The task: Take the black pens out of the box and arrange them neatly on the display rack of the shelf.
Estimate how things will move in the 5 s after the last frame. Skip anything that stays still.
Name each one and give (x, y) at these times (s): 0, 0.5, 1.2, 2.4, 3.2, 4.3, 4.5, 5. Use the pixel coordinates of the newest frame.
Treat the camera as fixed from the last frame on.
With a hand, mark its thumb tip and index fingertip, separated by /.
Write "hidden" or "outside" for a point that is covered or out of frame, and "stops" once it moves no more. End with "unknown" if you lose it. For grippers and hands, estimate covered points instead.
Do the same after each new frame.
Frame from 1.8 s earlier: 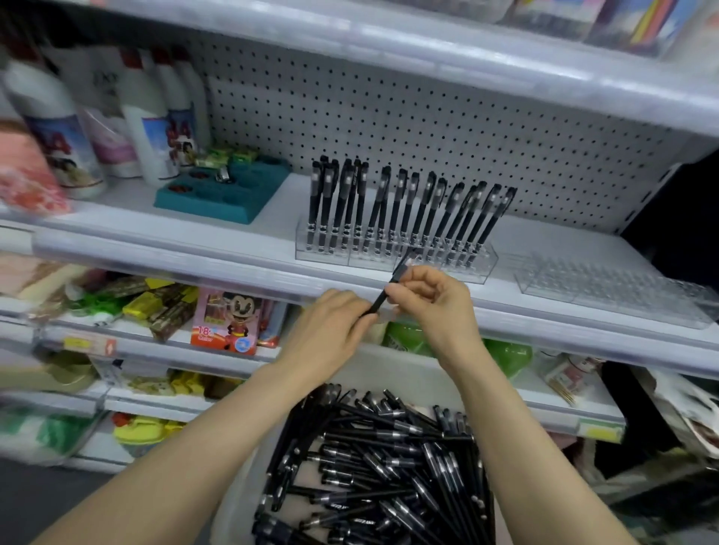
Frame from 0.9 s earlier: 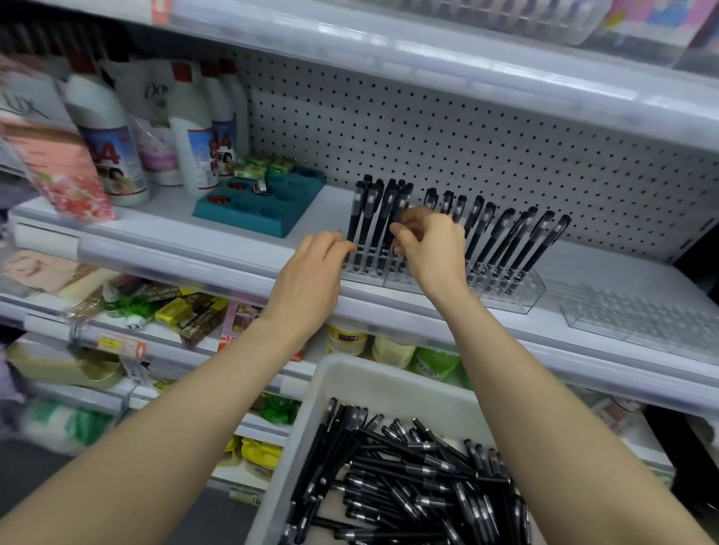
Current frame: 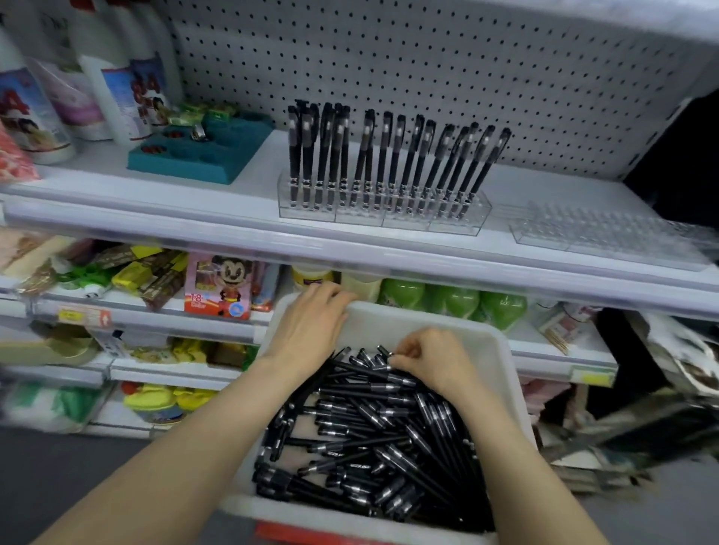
black pen: hidden (370, 373) (385, 257) (354, 164) (362, 160) hidden hidden hidden
black pen: hidden hidden hidden hidden hidden (397, 276) (388, 237) (396, 122)
left hand: (341, 315)/(352, 294) (341, 317)/(353, 295) (370, 290)/(369, 293) (299, 210)/(310, 178) (343, 310)/(351, 294) (346, 287)/(343, 278) (348, 277)/(342, 268) (291, 230)/(317, 184)
right hand: (388, 360)/(399, 360) (390, 376)/(390, 368) (387, 257)/(387, 251) (350, 156)/(351, 161) (386, 380)/(394, 368) (410, 281)/(412, 277) (389, 235)/(400, 224) (396, 107)/(396, 118)

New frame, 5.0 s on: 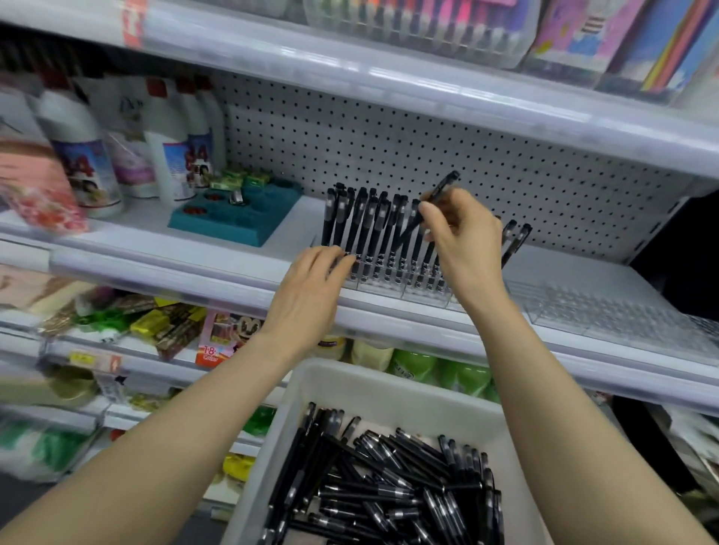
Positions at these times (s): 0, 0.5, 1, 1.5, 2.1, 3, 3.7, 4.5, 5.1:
black pen: (424, 212) (388, 238) hidden hidden hidden hidden hidden hidden hidden
black pen: hidden hidden hidden hidden (393, 383) (445, 236) (400, 239) hidden hidden
left hand: (315, 297)/(343, 256) (320, 296)/(344, 256) (347, 374)/(365, 352) (357, 386)/(369, 362) (372, 386)/(382, 372) (361, 299)/(360, 262) (348, 294)/(352, 256) (320, 394)/(358, 356) (318, 395)/(357, 358)
right hand: (425, 201)/(424, 208) (386, 233)/(387, 241) (402, 366)/(403, 370) (390, 462)/(390, 451) (393, 394)/(399, 398) (459, 228)/(457, 221) (400, 235)/(402, 242) (412, 458)/(413, 450) (414, 439)/(406, 432)

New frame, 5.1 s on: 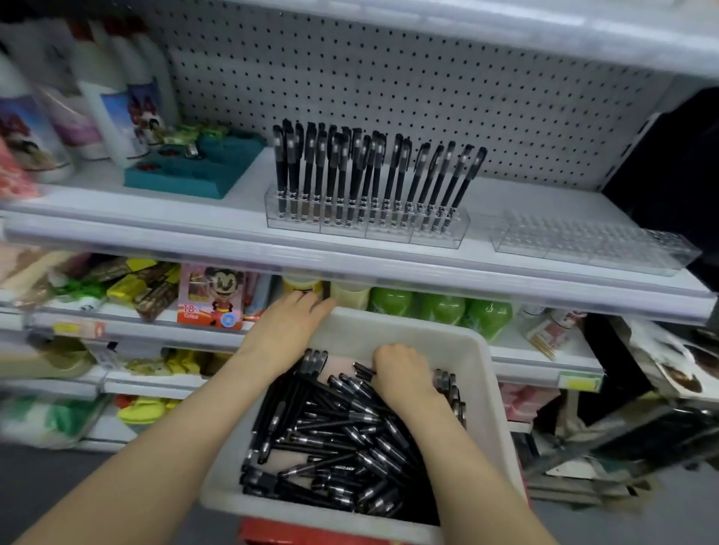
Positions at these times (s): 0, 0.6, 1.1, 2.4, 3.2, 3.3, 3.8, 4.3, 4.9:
black pen: hidden hidden hidden hidden hidden hidden hidden (367, 359) (358, 333)
bunch of black pens: hidden hidden hidden (282, 396) (317, 407) (324, 404) (322, 394) stops
black pen: hidden hidden hidden hidden hidden hidden (405, 327) (400, 375) hidden
left hand: (292, 336)/(328, 299) (354, 289)/(349, 290) (345, 271)/(342, 257) (291, 291)/(298, 265) (268, 323)/(291, 287) (270, 326)/(293, 290) (350, 326)/(356, 318) (355, 354)/(351, 352) (344, 329)/(358, 286)
right hand: (386, 368)/(381, 363) (377, 251)/(385, 243) (372, 265)/(375, 260) (368, 272)/(365, 265) (337, 384)/(327, 374) (362, 387)/(344, 379) (390, 352)/(377, 335) (384, 364)/(380, 343) (367, 356)/(370, 351)

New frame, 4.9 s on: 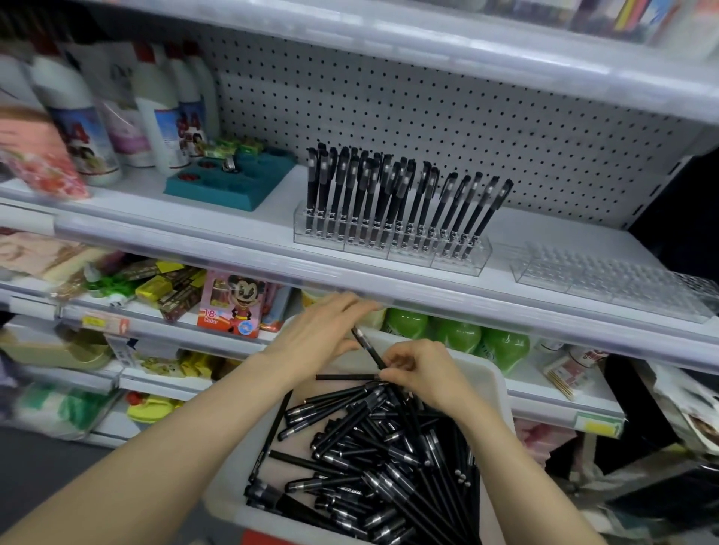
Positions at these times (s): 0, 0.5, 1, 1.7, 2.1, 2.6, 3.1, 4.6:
black pen: (373, 352) (440, 208) (424, 178) (417, 202) (411, 204) (411, 204) (411, 204) hidden
black pen: hidden hidden hidden hidden hidden hidden (390, 352) (425, 203)
left hand: (359, 347)/(377, 305) (329, 265)/(347, 225) (344, 255)/(344, 218) (337, 261)/(346, 227) (351, 342)/(357, 321) (344, 343)/(354, 321) (374, 353)/(376, 343) (349, 252)/(361, 218)
right hand: (380, 375)/(384, 371) (437, 214)/(434, 220) (423, 179)/(422, 186) (410, 214)/(412, 212) (392, 365)/(399, 372) (372, 388)/(371, 386) (393, 359)/(399, 358) (423, 212)/(424, 210)

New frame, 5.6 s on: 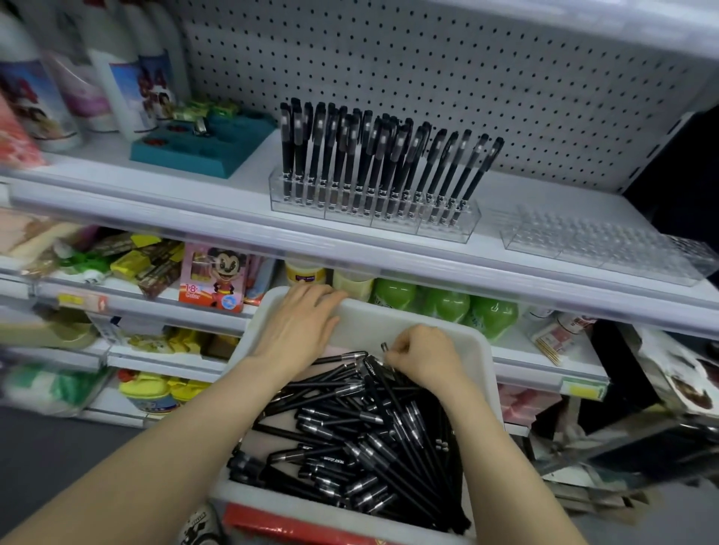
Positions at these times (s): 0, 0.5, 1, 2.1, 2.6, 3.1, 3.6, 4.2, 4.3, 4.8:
black pen: (390, 356) (389, 275) (454, 151) (417, 171) hidden hidden hidden hidden hidden hidden
black pen: hidden hidden hidden hidden hidden (362, 325) (402, 256) (444, 151) (435, 167) (430, 171)
left hand: (334, 318)/(341, 292) (384, 305)/(366, 317) (312, 232)/(342, 189) (306, 290)/(325, 274) (304, 320)/(324, 290) (348, 320)/(345, 316) (375, 271)/(377, 257) (343, 222)/(355, 186) (342, 223)/(355, 186) (338, 227)/(354, 188)
right hand: (386, 356)/(393, 360) (401, 266)/(400, 262) (470, 136)/(468, 133) (384, 282)/(383, 282) (363, 369)/(349, 363) (368, 331)/(366, 326) (416, 245)/(417, 238) (456, 130)/(457, 127) (441, 147)/(440, 150) (435, 179)/(439, 173)

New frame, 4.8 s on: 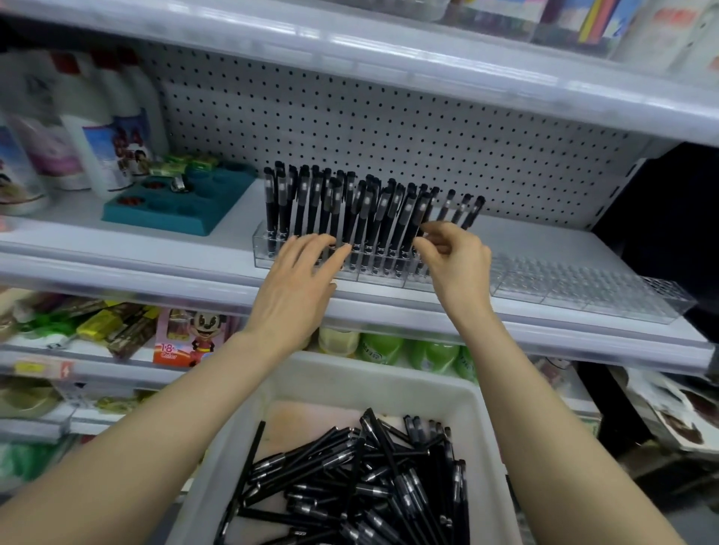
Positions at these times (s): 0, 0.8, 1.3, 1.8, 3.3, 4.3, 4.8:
black pen: hidden hidden (355, 378) (398, 336) (425, 230) hidden hidden
black pen: hidden hidden hidden hidden hidden (409, 326) (466, 203)
left hand: (324, 285)/(339, 246) (289, 386)/(310, 351) (330, 355)/(332, 344) (341, 316)/(356, 286) (303, 367)/(311, 343) (329, 302)/(357, 270) (359, 273)/(368, 245)
right hand: (419, 237)/(422, 229) (323, 444)/(310, 439) (385, 409)/(381, 405) (393, 331)/(394, 327) (361, 400)/(363, 395) (413, 307)/(418, 301) (476, 185)/(479, 176)

